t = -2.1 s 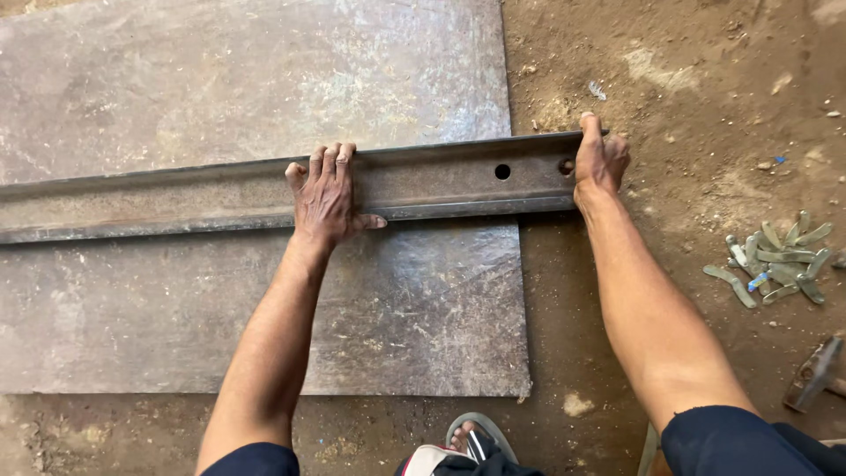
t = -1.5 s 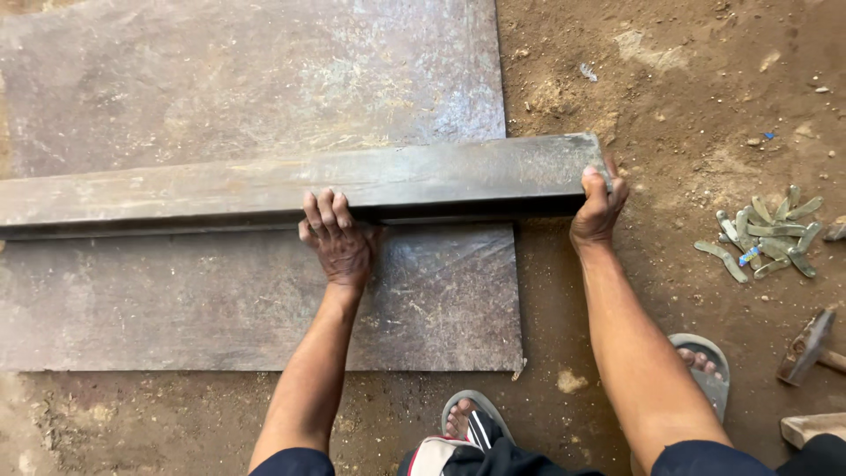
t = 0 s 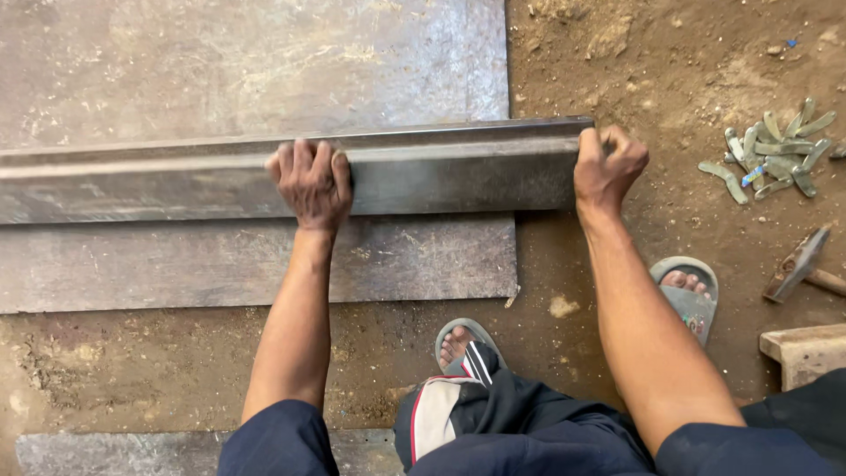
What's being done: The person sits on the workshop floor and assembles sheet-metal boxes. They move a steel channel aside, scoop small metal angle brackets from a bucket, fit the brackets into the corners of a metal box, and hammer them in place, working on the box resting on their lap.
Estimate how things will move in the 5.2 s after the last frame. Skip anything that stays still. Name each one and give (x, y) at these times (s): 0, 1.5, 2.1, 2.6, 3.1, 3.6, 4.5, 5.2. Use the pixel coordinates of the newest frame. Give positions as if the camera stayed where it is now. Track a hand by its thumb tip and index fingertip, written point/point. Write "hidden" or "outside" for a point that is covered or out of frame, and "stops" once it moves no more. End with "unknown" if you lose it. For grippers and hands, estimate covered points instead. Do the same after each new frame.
steel rail channel with two holes: (297, 178) (295, 190) (527, 175) (527, 175) (456, 161) (443, 157) (467, 162) (426, 150)
hammer with dark handle: (809, 272) (809, 272) (809, 272) (830, 272) outside outside outside outside
low wooden stool: (806, 354) (806, 354) outside (802, 385) (802, 385) (802, 385) (801, 407) (806, 340)
left hand: (341, 154)/(332, 158) (351, 177)/(349, 190) outside outside/(583, 23) (520, 140)/(505, 146) (519, 139)/(505, 143) (519, 146)/(502, 152) (489, 179)/(487, 179)
right hand: (594, 136)/(591, 167) (784, 313)/(800, 297) (737, 397)/(741, 394) (822, 292)/outside outside outside outside outside

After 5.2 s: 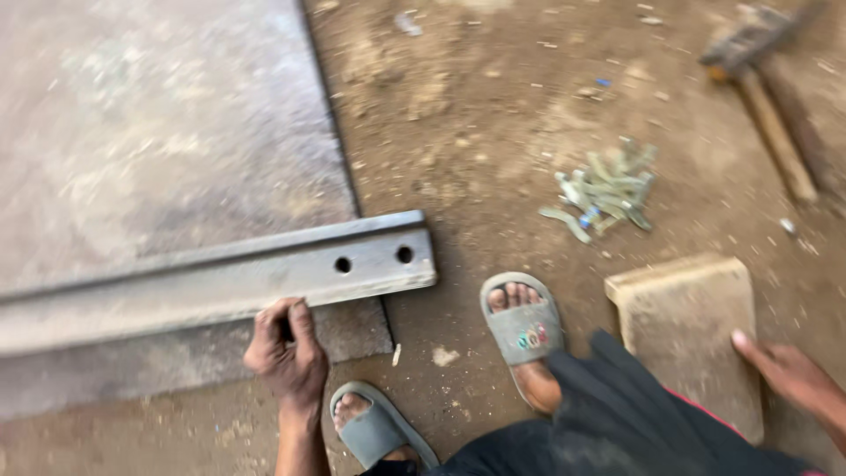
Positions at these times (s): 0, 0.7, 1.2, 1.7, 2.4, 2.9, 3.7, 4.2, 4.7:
steel rail channel with two holes: (218, 288) (325, 295) (325, 295) (325, 295) (283, 293) (275, 286) (271, 336) (256, 396) (257, 406)
low wooden stool: (687, 344) hidden hidden (599, 315) hidden hidden hidden hidden hidden
left hand: (296, 302)/(295, 301) outside/(411, 475) (480, 475)/outside outside (432, 360)/(406, 354) (395, 253)/(389, 269) (408, 297)/(391, 289) (379, 404)/(385, 396) (383, 324)/(373, 325)
right hand: (732, 334)/(738, 356) (653, 212)/(655, 214) (538, 187)/(509, 190) (517, 157)/(493, 142) (369, 222)/(373, 187) (387, 235)/(406, 200) (396, 283)/(401, 243) (416, 321)/(413, 315) (400, 283)/(397, 263)

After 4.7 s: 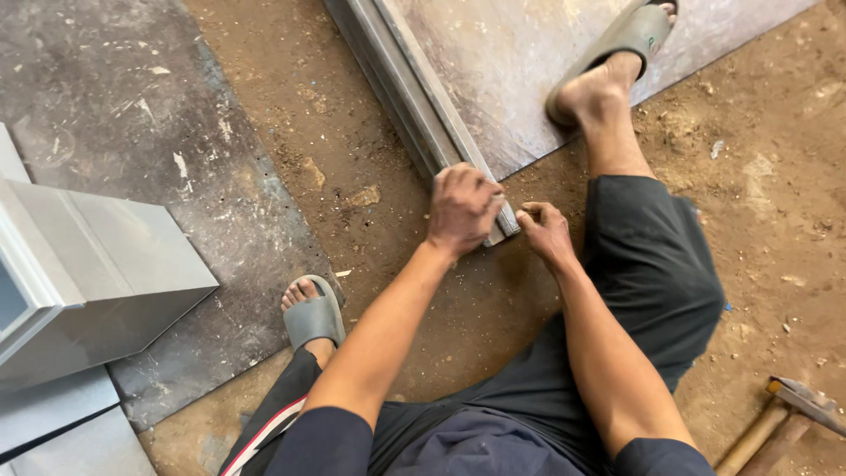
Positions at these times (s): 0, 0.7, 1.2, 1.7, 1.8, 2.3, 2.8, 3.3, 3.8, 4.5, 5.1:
steel rail channel with two holes: (416, 112) (420, 120) (402, 156) (367, 169) (367, 167) (362, 147) (359, 149) (334, 178) (341, 193) (353, 213) (339, 185)
left hand: (501, 197)/(493, 190) (523, 215)/(505, 219) (452, 257)/(446, 248) (432, 256)/(422, 230) (436, 229)/(403, 208) (462, 231)/(413, 199) (449, 243)/(429, 212) (389, 270)/(380, 245) (291, 348)/(302, 326) (361, 425)/(366, 423) (376, 261)/(383, 265)
right hand: (514, 209)/(520, 204) (520, 207)/(530, 209) (485, 227)/(497, 229) (462, 225)/(471, 237) (484, 233)/(481, 247) (462, 227)/(438, 228) (459, 236)/(459, 247) (409, 262)/(411, 269) (402, 269)/(413, 271) (402, 260)/(414, 268) (438, 239)/(418, 245)

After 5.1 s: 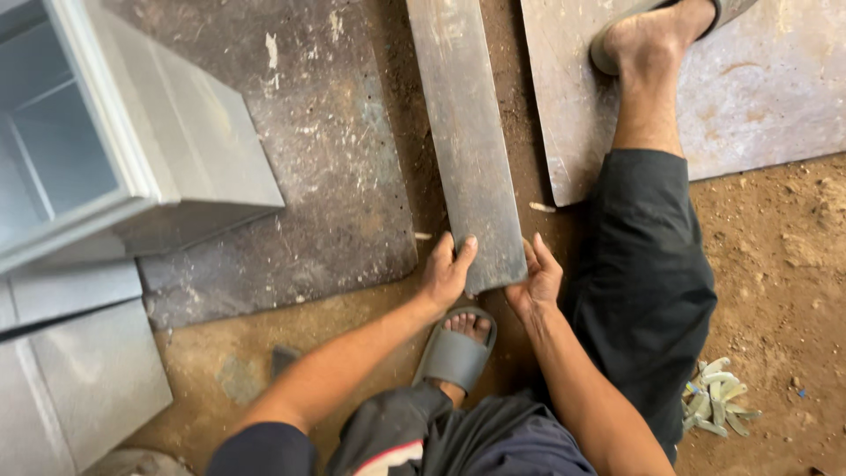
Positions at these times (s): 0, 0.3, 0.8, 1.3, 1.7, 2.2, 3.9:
steel rail channel with two holes: (465, 143) (465, 138) (466, 147) (468, 134) (465, 112) stops
left hand: (475, 239)/(471, 242) (471, 231)/(482, 232) (471, 230)/(480, 237) (467, 184)/(476, 192) (419, 241)/(417, 239) (304, 355)/(318, 337) (294, 265)/(290, 258)
right hand: (541, 234)/(512, 232) (547, 238)/(512, 232) (550, 240)/(510, 229) (543, 191)/(507, 182) (509, 253)/(509, 257) (354, 451)/(356, 417) (643, 229)/(648, 233)

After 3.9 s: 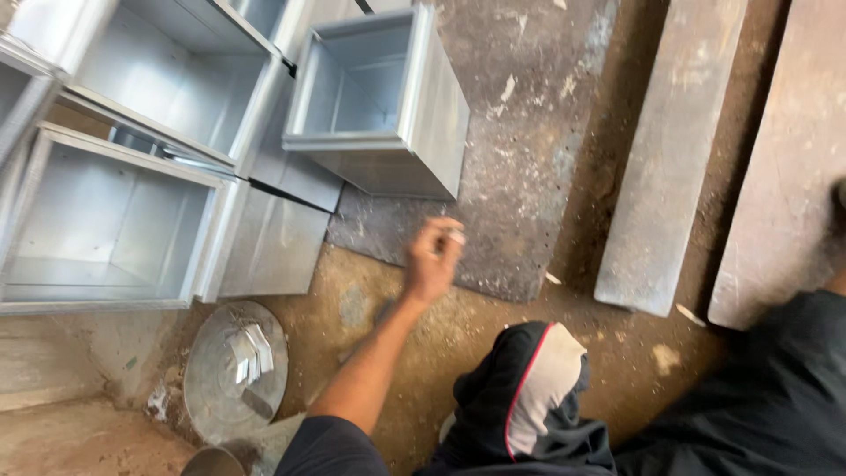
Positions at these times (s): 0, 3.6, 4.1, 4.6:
rusty metal bucket: (245, 456) outside (267, 422) (417, 306)
left hand: (457, 233)/(458, 227) outside (292, 443)/(282, 450) (347, 340)/(355, 358)

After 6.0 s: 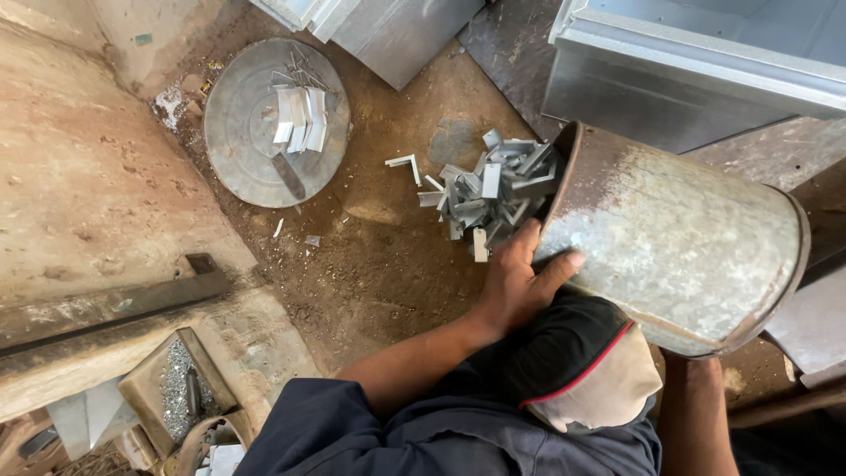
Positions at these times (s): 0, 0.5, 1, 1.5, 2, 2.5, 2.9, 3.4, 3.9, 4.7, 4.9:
rusty metal bucket: (671, 241) (552, 191) (356, 201) (277, 265) (281, 257) (281, 257) (281, 257) (281, 257) (281, 257) hidden hidden
pile of small metal angle brackets: (489, 192) (496, 196) (505, 201) (505, 201) (505, 201) (497, 205) (482, 210) (511, 202) stops
single L-shaped metal bracket: hidden hidden hidden hidden hidden hidden hidden (639, 245) (685, 290) (720, 302) (745, 279)
open sheet-metal box: (701, 66) (701, 66) (701, 66) (701, 66) (701, 66) (701, 66) (701, 66) (701, 66) (701, 66) (701, 66) outside
left hand: (577, 255)/(557, 236) (544, 273)/(512, 262) (341, 254)/(315, 259) (299, 294)/(279, 296) (368, 238)/(338, 210) (526, 182)/(541, 151) (475, 187)/(509, 171) (612, 247)/(623, 238) (689, 265)/(682, 268) (758, 131)/(813, 76) (766, 136)/(765, 99)
right hand: (687, 262)/(669, 240) (631, 266)/(619, 252) (643, 309)/(625, 308) (663, 325)/(641, 330) (658, 341)/(638, 340) (656, 376)/(635, 373) (659, 355)/(644, 354) (652, 289)/(662, 269) (677, 303)/(673, 284) (731, 310)/(712, 298) (762, 291)/(747, 280)

